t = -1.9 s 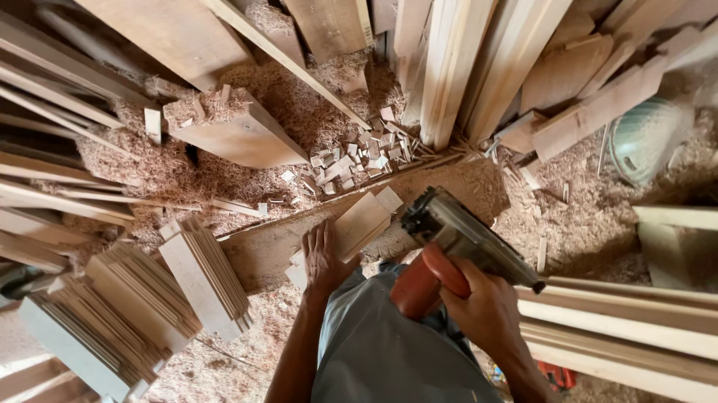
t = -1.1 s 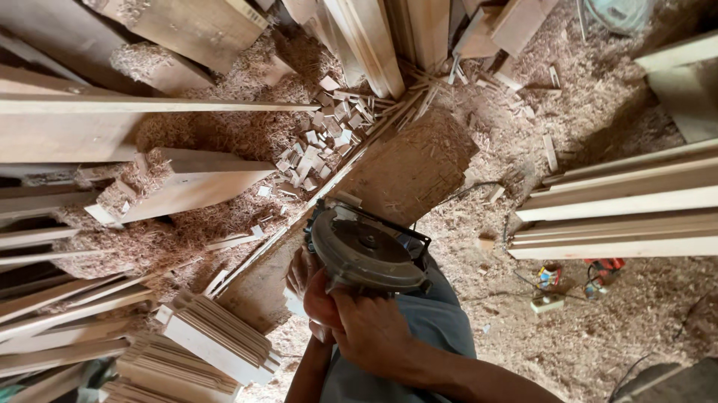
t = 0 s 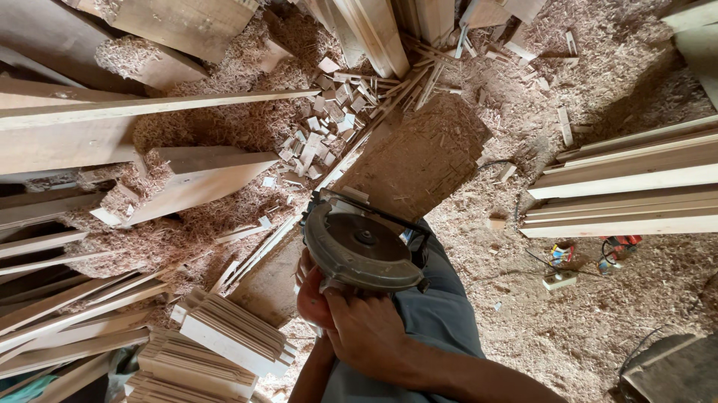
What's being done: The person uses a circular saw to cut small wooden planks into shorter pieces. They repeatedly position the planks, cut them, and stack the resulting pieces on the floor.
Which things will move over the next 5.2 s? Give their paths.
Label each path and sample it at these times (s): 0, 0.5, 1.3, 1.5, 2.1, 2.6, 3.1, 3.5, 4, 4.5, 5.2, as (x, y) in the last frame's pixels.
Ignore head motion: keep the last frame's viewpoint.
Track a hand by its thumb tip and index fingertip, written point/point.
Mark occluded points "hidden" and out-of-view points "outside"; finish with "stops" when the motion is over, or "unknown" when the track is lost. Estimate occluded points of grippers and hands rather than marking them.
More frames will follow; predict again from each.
red circular saw: (355, 253) (350, 254) (312, 248) (358, 267) (441, 265) (383, 278) (363, 271) (362, 261) (360, 256) (359, 253) (325, 234)
small stack of notched wooden planks: hidden hidden hidden (304, 297) (316, 235) (321, 252) (302, 295) (301, 289) hidden hidden hidden
left hand: (342, 278)/(319, 254) (342, 280)/(313, 257) (352, 310)/(320, 272) (371, 297)/(331, 259) (314, 267)/(283, 249) (325, 260)/(300, 245) (348, 288)/(345, 262) (342, 282)/(339, 261) (334, 278)/(330, 258) (335, 273)/(330, 254) (344, 296)/(343, 272)
right hand: (328, 326)/(327, 292) (323, 332)/(319, 294) (298, 326)/(281, 289) (344, 346)/(335, 299) (422, 314)/(428, 274) (364, 334)/(360, 294) (340, 341)/(338, 304) (335, 333)/(333, 294) (328, 325)/(330, 291) (327, 320)/(329, 286) (296, 305)/(287, 264)

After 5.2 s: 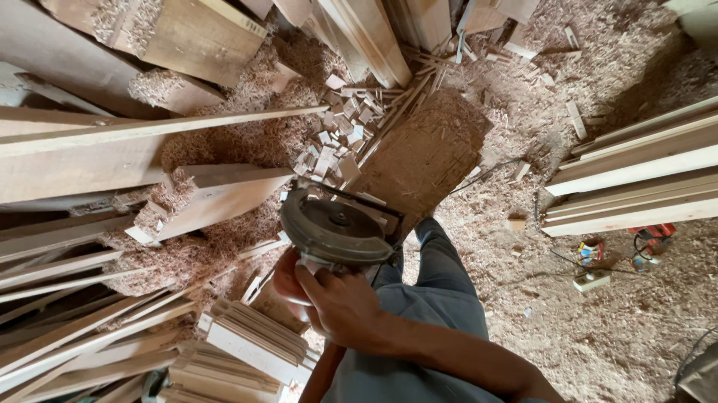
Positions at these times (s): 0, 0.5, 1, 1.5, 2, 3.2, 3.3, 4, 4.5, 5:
red circular saw: (331, 237) (415, 262) (423, 231) (436, 222) (433, 227) (436, 235) (432, 235) (429, 255) (415, 272) (405, 272)
small stack of notched wooden planks: hidden (321, 284) (315, 305) (325, 333) (330, 334) (353, 293) (340, 301) outside outside (310, 371)
left hand: (361, 298)/(358, 276) (340, 271)/(322, 259) (359, 270)/(311, 265) (370, 301)/(343, 277) (366, 298)/(335, 271) (379, 254)/(342, 236) (360, 260)/(338, 239) (328, 357)/(314, 324) (317, 387)/(285, 398) (326, 304)/(296, 323)
right hand: (312, 307)/(298, 269) (407, 315)/(402, 277) (426, 280)/(398, 249) (431, 267)/(402, 250) (422, 276)/(401, 255) (427, 271)/(413, 245) (424, 272)/(414, 248) (423, 287)/(405, 260) (423, 302)/(395, 284) (398, 304)/(380, 281)

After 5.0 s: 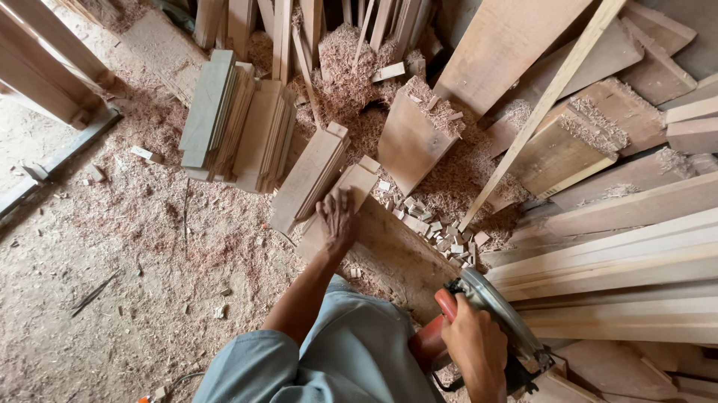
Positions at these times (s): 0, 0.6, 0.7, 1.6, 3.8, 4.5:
red circular saw: (485, 330) (484, 314) (482, 312) (484, 293) hidden outside
small stack of notched wooden planks: (264, 135) (264, 135) (264, 135) (214, 249) (427, 280) (447, 277)
left hand: (356, 214)/(348, 185) (279, 176)/(259, 174) (257, 184)/(240, 199) (194, 305)/(199, 315) (390, 236)/(390, 216) (428, 300)/(479, 268)
right hand: (444, 318)/(457, 299) (457, 309)/(474, 295) (459, 306)/(475, 293) (453, 291)/(466, 277) (490, 380)/(506, 358) outside

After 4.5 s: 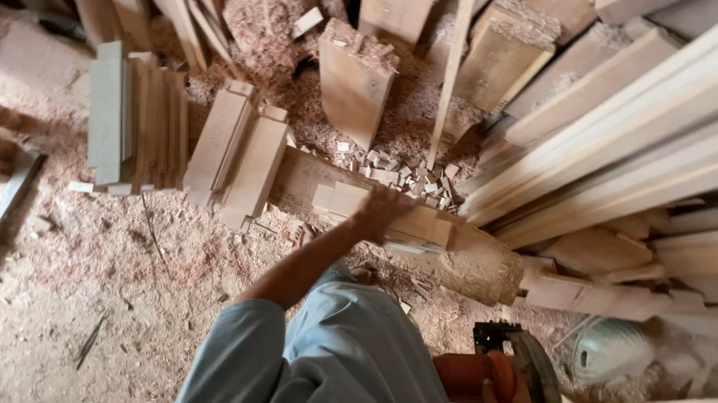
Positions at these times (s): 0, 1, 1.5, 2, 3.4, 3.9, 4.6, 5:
red circular saw: (499, 367) (491, 380) (476, 339) (423, 254) (414, 246) (414, 238) (416, 214) (419, 204)
small stack of notched wooden planks: (384, 217) (382, 225) (376, 213) (365, 198) (351, 184) (351, 183) (351, 178) (355, 192)
left hand: (384, 249)/(422, 201) (447, 253)/(451, 236) (356, 242)/(367, 193) (385, 224)/(384, 196) (388, 233)/(391, 207) (388, 232)/(392, 208) (382, 234)/(390, 203) (386, 239)/(393, 210)
right hand: (483, 369)/(496, 342) (466, 381)/(495, 361) (462, 356)/(487, 343) (411, 274)/(426, 268) (400, 273)/(421, 256) (402, 265)/(422, 248) (404, 240)/(424, 224) (410, 233)/(426, 216)

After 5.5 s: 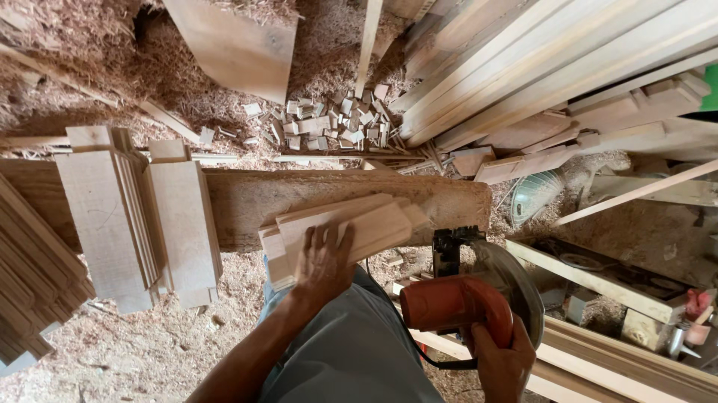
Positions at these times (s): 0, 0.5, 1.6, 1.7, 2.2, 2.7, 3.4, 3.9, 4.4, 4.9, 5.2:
red circular saw: (477, 291) (441, 272) (404, 251) (405, 249) (403, 245) (399, 231) (443, 263) (489, 286) (467, 277) (420, 264) (410, 256)
small stack of notched wooden planks: (340, 233) (339, 227) (323, 231) (323, 230) (323, 235) (321, 232) (333, 227) (338, 223) (344, 224) (329, 235) (326, 235)
left hand: (347, 256)/(346, 223) (357, 250)/(340, 204) (363, 239)/(354, 210) (363, 238)/(355, 210) (361, 236)/(357, 214) (358, 245)/(353, 212) (364, 242)/(350, 210) (341, 226)/(334, 221) (364, 251)/(343, 222) (368, 241)/(359, 214) (371, 244)/(361, 217)
right hand: (479, 323)/(490, 305) (444, 311)/(453, 294) (408, 292)/(415, 264) (408, 290)/(416, 262) (409, 288)/(416, 259) (405, 274)/(416, 246) (457, 300)/(464, 279) (497, 317)/(503, 305) (468, 313)/(474, 296) (422, 300)/(421, 267) (420, 301)/(416, 259)

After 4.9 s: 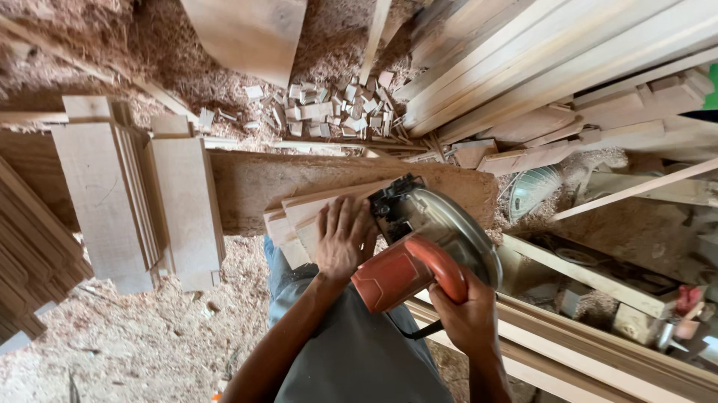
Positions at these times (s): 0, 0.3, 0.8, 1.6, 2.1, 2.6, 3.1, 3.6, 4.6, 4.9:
red circular saw: (429, 249) (419, 241) (424, 240) (419, 230) (409, 213) (434, 239) (490, 280) (432, 257) (410, 241) (406, 230)
small stack of notched wooden planks: (333, 219) (329, 220) (328, 218) (328, 222) (327, 222) (333, 219) (345, 206) (342, 214) (325, 216) (325, 215)
left hand: (373, 226)/(364, 199) (376, 230)/(366, 202) (375, 231)/(366, 202) (374, 229)/(367, 203) (378, 246)/(366, 206) (377, 233)/(365, 201) (344, 226)/(337, 190) (368, 229)/(354, 194) (370, 237)/(359, 200) (370, 241)/(360, 201)
right hand: (431, 285)/(430, 252) (428, 286)/(426, 244) (435, 286)/(441, 258) (429, 277)/(436, 245) (420, 259)/(426, 226) (451, 284)/(460, 263) (492, 315)/(502, 300) (435, 296)/(442, 275) (419, 285)/(426, 253) (417, 276)/(424, 240)

